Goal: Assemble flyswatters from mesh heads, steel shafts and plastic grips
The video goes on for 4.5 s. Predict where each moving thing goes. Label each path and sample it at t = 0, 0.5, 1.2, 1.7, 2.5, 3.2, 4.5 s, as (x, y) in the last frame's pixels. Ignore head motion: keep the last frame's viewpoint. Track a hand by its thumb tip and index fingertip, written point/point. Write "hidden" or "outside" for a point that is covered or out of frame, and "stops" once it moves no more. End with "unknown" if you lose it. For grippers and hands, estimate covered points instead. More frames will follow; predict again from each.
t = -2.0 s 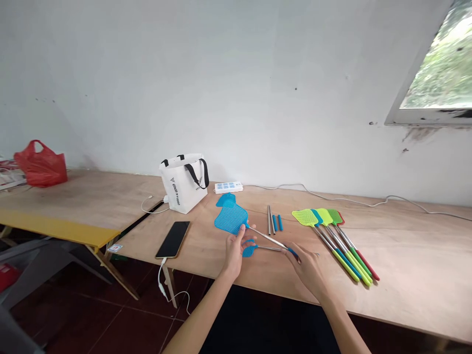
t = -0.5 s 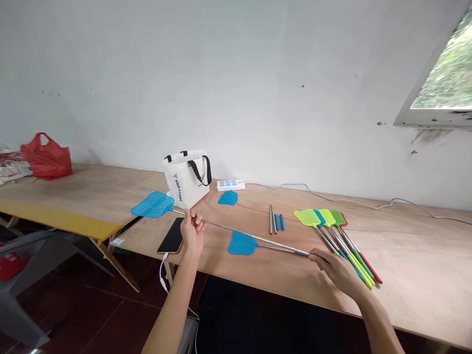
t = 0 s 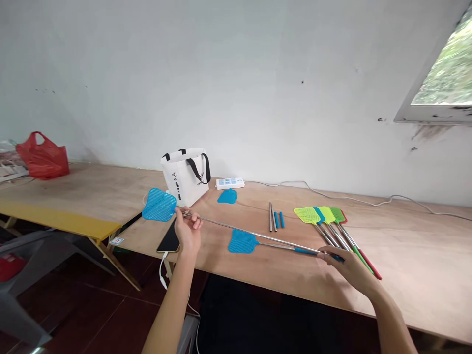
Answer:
blue telescopic flyswatter: (242, 231) (242, 234) (239, 240) (252, 244) (249, 239) (237, 230) (257, 237)
left hand: (178, 204)/(189, 209) (163, 209)/(183, 213) (212, 221)/(223, 237) (245, 230)/(253, 245) (234, 218)/(240, 233) (188, 206)/(198, 217) (260, 232)/(270, 239)
right hand: (318, 254)/(316, 255) (319, 256)/(316, 255) (277, 255)/(269, 262) (263, 255)/(260, 264) (275, 263)/(283, 278) (312, 251)/(318, 264) (283, 250)/(280, 251)

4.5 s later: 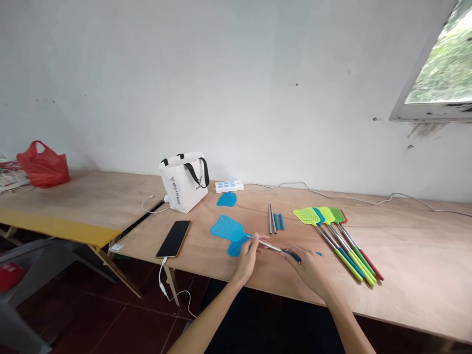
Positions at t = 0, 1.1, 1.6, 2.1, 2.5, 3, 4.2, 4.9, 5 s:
blue telescopic flyswatter: (256, 240) (272, 243) stops
blue telescopic flyswatter: (273, 249) (276, 257) (277, 258) (276, 260) (274, 261) (271, 257) (263, 245) (247, 227) (245, 229)
left hand: (259, 234)/(269, 242) (269, 256)/(275, 259) (271, 259)/(274, 260) (273, 260)/(272, 262) (275, 264)/(273, 264) (269, 252)/(270, 258) (264, 237)/(271, 253) (193, 208)/(201, 214) (190, 207)/(201, 214)
right hand: (283, 253)/(280, 254) (300, 248)/(293, 245) (289, 249)/(288, 249) (281, 259)/(280, 262) (280, 260)/(280, 264) (277, 256)/(271, 258) (273, 260)/(271, 266) (311, 246)/(310, 252) (309, 248)/(308, 253)

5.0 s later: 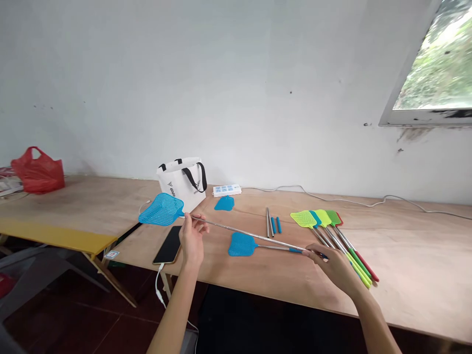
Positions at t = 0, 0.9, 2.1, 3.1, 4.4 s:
blue telescopic flyswatter: (242, 232) (254, 242) (264, 253) (262, 251) (242, 234)
left hand: (187, 212)/(198, 218) (221, 222)/(232, 230) (269, 249)/(274, 265) (265, 245)/(273, 259) (194, 212)/(202, 221)
right hand: (305, 250)/(304, 256) (295, 256)/(295, 262) (274, 260)/(271, 258) (274, 259)/(269, 256) (304, 255)/(306, 263)

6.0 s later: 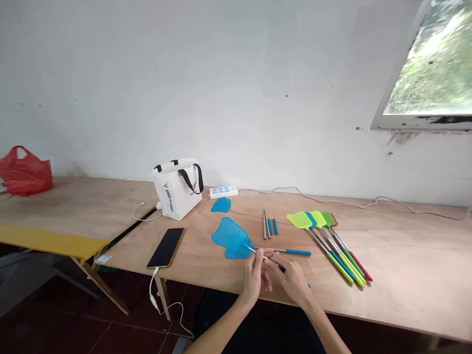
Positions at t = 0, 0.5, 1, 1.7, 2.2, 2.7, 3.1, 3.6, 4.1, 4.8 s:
left hand: (263, 249)/(274, 251) (272, 255)/(268, 252) (273, 256)/(275, 259) (274, 258)/(275, 258) (274, 258)/(274, 259) (273, 256)/(273, 260) (270, 254)/(273, 258) (269, 254)/(271, 259) (266, 251)/(272, 256) (265, 250)/(273, 257)
right hand: (267, 259)/(264, 266) (269, 262)/(265, 262) (273, 263)/(267, 260) (271, 264)/(268, 264) (272, 264)/(268, 263) (271, 264)/(268, 264) (271, 263)/(268, 259) (270, 263)/(265, 257) (271, 263)/(265, 254) (270, 262)/(265, 259)

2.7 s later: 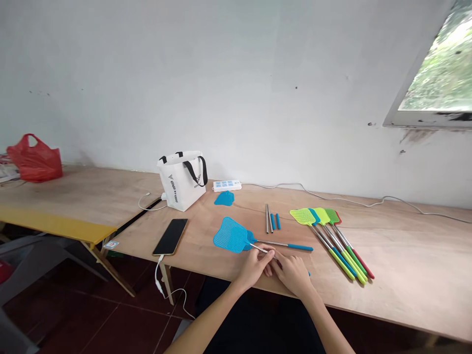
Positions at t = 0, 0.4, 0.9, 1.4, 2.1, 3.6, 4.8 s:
left hand: (275, 250)/(275, 253) (272, 247)/(275, 252) (271, 247)/(272, 253) (269, 245)/(273, 250) (267, 243)/(274, 251) (253, 234)/(268, 239) (278, 254)/(281, 280)
right hand: (273, 257)/(269, 257) (272, 257)/(269, 252) (272, 257)/(266, 251) (273, 257)/(266, 248) (272, 256)/(266, 253) (281, 251)/(280, 255) (280, 257)/(274, 253)

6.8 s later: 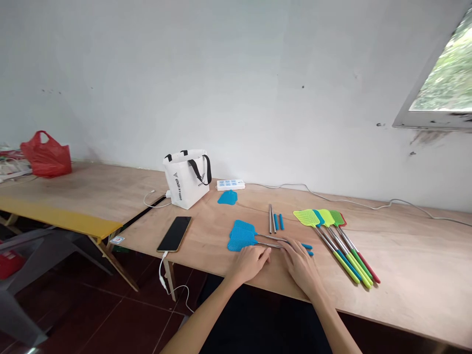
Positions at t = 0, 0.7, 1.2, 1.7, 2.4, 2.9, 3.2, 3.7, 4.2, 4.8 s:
blue telescopic flyswatter: (271, 238) (271, 238) (271, 238) (271, 238) (271, 238) (271, 238) (272, 239) (271, 242) (272, 235) (318, 233)
blue telescopic flyswatter: (270, 245) (269, 246) (270, 246) (269, 244) (269, 240) (269, 241) (269, 242) (268, 246) (268, 240) (312, 235)
left hand: (271, 248)/(270, 264) (270, 249)/(269, 264) (271, 255)/(272, 257) (270, 256)/(273, 256) (271, 257)/(274, 252) (271, 257)/(274, 253) (271, 257)/(274, 253) (274, 259)/(275, 264) stops
right hand: (286, 251)/(277, 243) (281, 253)/(276, 257) (280, 253)/(275, 255) (281, 253)/(275, 255) (282, 253)/(275, 254) (285, 251)/(279, 249) (286, 251)/(279, 243) (282, 251)/(280, 251) (287, 248)/(280, 247) (322, 248)/(320, 247)

